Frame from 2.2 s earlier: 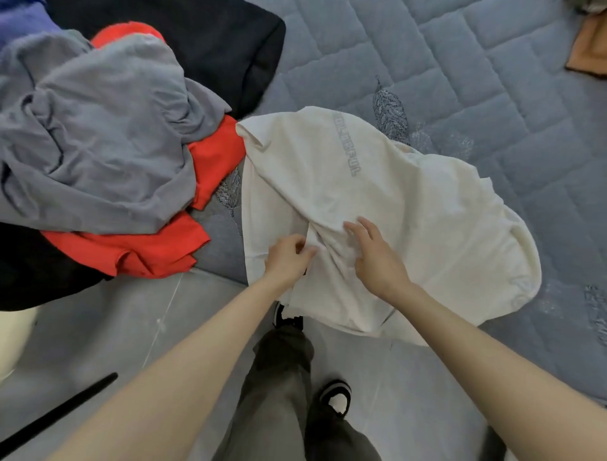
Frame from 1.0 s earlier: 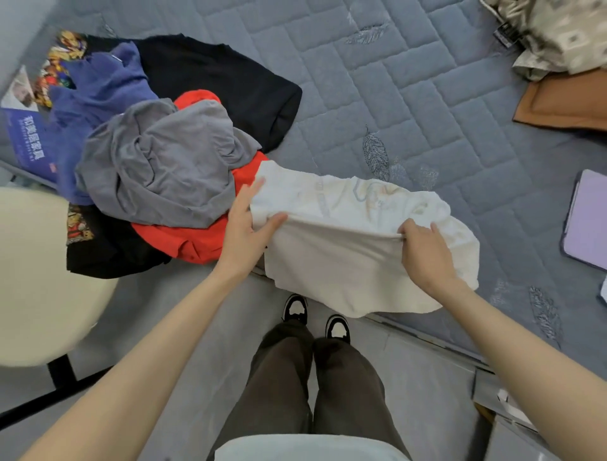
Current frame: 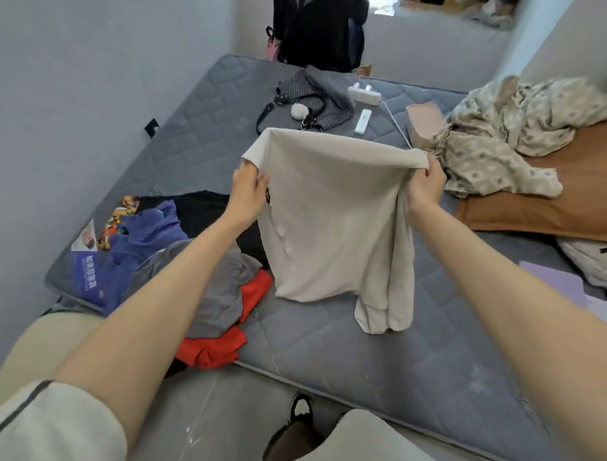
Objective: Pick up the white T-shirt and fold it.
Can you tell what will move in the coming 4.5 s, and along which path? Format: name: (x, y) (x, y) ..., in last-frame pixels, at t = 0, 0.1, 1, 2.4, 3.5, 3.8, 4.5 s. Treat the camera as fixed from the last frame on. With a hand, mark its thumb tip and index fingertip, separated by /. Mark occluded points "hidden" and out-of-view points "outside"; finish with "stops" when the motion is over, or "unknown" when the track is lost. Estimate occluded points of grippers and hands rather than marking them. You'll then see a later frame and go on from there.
white printed T-shirt: (337, 219) (339, 190) (325, 296) (366, 293) (372, 298) (367, 295) (382, 287)
left hand: (263, 176)/(262, 152) (259, 152)/(256, 124) (265, 378)/(271, 379) (436, 348)/(441, 346) (385, 252)/(383, 236) (393, 235)/(384, 238) (396, 231)/(398, 237)
right hand: (422, 169)/(413, 155) (434, 149)/(427, 131) (378, 367)/(372, 367) (472, 321)/(473, 323) (416, 260)/(416, 245) (404, 267)/(407, 265) (428, 268)/(420, 261)

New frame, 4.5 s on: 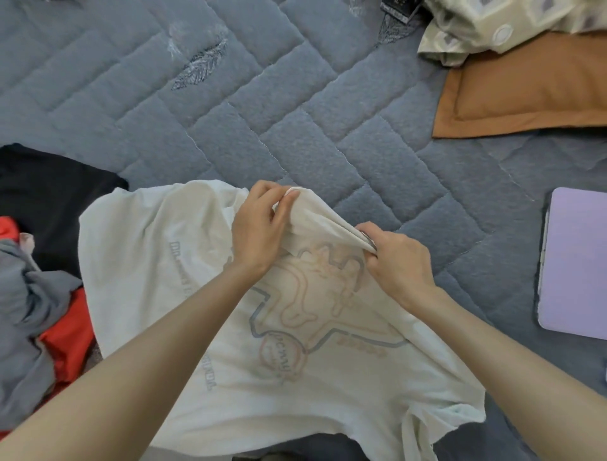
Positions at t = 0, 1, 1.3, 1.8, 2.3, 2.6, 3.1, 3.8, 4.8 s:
white printed T-shirt: (270, 318) (258, 336) (254, 333) (250, 337) (225, 344) (242, 310) (257, 294) (269, 345) (264, 333)
left hand: (293, 188)/(299, 201) (249, 278)/(245, 274) (229, 349)/(223, 344) (223, 295)/(198, 267) (204, 208)/(204, 208) (210, 125)/(200, 108) (326, 274)/(341, 247) (342, 327)/(342, 288) (264, 447)/(261, 416)
right hand: (372, 247)/(359, 231) (305, 317)/(306, 311) (292, 325)/(270, 290) (292, 355)/(272, 323) (311, 229)/(299, 220) (329, 176)/(332, 138) (394, 279)/(407, 290) (423, 331)/(420, 305) (348, 447)/(338, 412)

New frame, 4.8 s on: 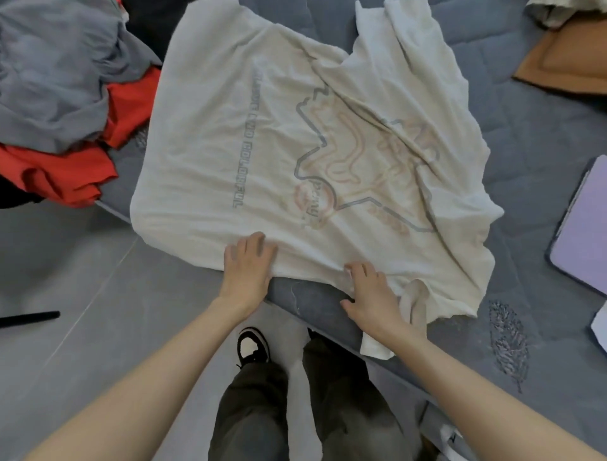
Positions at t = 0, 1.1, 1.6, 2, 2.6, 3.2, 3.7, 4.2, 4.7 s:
white printed T-shirt: (313, 162) (281, 190) (295, 199) (307, 217) (321, 233) (315, 213) (320, 188) (302, 170) (297, 161)
left hand: (267, 270)/(274, 243) (305, 336)/(323, 306) (349, 366)/(349, 320) (359, 353)/(352, 339) (374, 405)/(355, 372) (265, 369)/(266, 368) (313, 265)/(315, 263) (317, 227)/(309, 238) (327, 165)/(323, 160)
right hand: (345, 296)/(346, 268) (391, 343)/(382, 297) (388, 353)/(392, 347) (377, 341)/(375, 348) (387, 358)/(400, 380) (401, 392)/(400, 390) (424, 280)/(424, 292) (418, 270)/(422, 279) (425, 218)/(430, 210)

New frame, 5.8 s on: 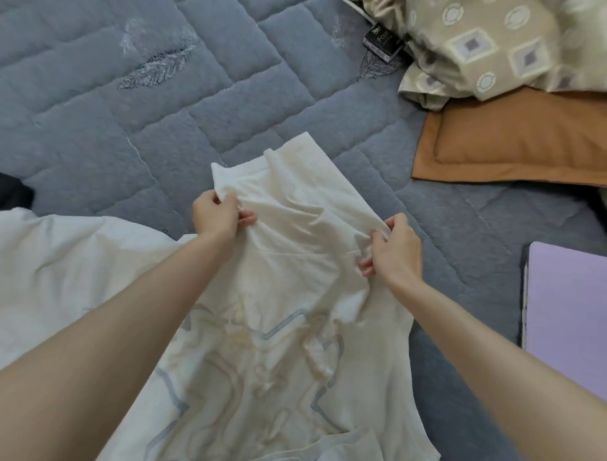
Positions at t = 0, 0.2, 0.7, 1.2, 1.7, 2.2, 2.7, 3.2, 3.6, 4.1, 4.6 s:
white printed T-shirt: (204, 342) (205, 341) (201, 346) (185, 410) (177, 416) (184, 412) (189, 423) (198, 432) (215, 448) outside outside
left hand: (228, 206)/(232, 205) (234, 188)/(230, 189) (211, 146)/(213, 148) (208, 284)/(212, 292) (241, 340)/(220, 329) (275, 352)/(277, 305) (321, 381)/(314, 331) outside/(353, 425) outside outside/(371, 458) outside
right hand: (379, 232)/(378, 233) (372, 230)/(370, 210) (335, 148)/(332, 152) (367, 274)/(355, 276) (349, 343)/(375, 337) (339, 349)/(335, 307) (416, 342)/(425, 320) (386, 327)/(408, 304) (364, 343)/(374, 322) (377, 341)/(383, 315) (497, 362)/(513, 310)

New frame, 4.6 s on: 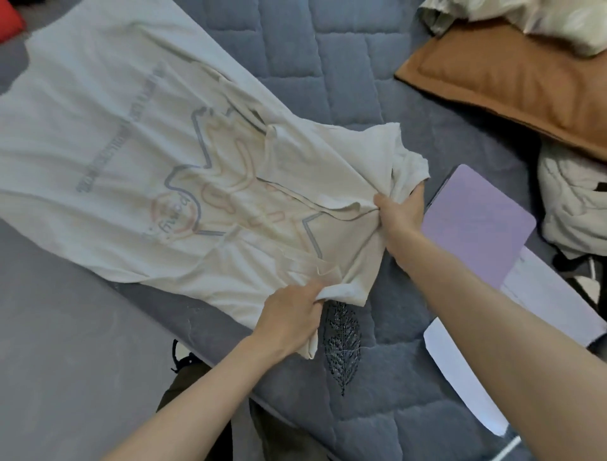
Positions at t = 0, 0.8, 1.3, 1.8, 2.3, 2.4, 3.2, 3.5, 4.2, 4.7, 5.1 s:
white printed T-shirt: (204, 166) (119, 137) (129, 139) (135, 149) (134, 140) (136, 141) (167, 181) (145, 159) (175, 161) (170, 156) (132, 126)
left hand: (319, 291)/(332, 279) (129, 193)/(138, 197) (182, 202)/(184, 173) (198, 268)/(206, 214) (195, 273)/(206, 220) (194, 277)/(207, 222) (135, 269)/(148, 270) (53, 226)/(48, 221) (124, 156)/(110, 150) (93, 212)/(102, 194) (43, 181)/(64, 132)
right hand: (378, 195)/(411, 171) (229, 113)/(266, 69) (262, 128)/(264, 112) (280, 118)/(278, 133) (273, 138)/(278, 139) (285, 135)/(288, 139) (269, 108)/(265, 104) (161, 61)/(160, 47) (206, 187)/(225, 159) (151, 247)/(180, 234) (153, 233)/(171, 210)

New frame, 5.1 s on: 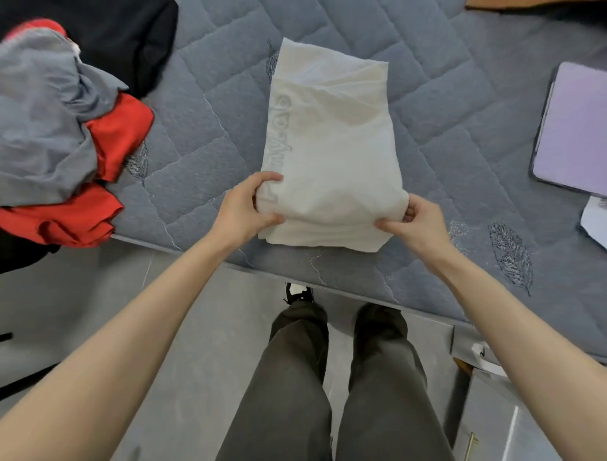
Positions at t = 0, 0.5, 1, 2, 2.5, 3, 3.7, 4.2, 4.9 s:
white printed T-shirt: (330, 152) (332, 146) (332, 135) (362, 203) (375, 182) (361, 205) (359, 209) (359, 209) (354, 212)
left hand: (286, 220)/(282, 178) (280, 200)/(283, 165) (269, 177)/(263, 164) (317, 130)/(307, 121) (311, 162)/(323, 142) (320, 186)/(301, 187) (348, 192)/(349, 161) (338, 187)/(321, 159) (331, 188)/(297, 160)
right hand: (374, 225)/(381, 203) (379, 211)/(408, 162) (393, 182)/(396, 177) (450, 133)/(440, 132) (452, 186)/(442, 172) (411, 210)/(420, 207) (385, 188)/(389, 161) (374, 199)/(402, 176) (373, 200)/(408, 174)

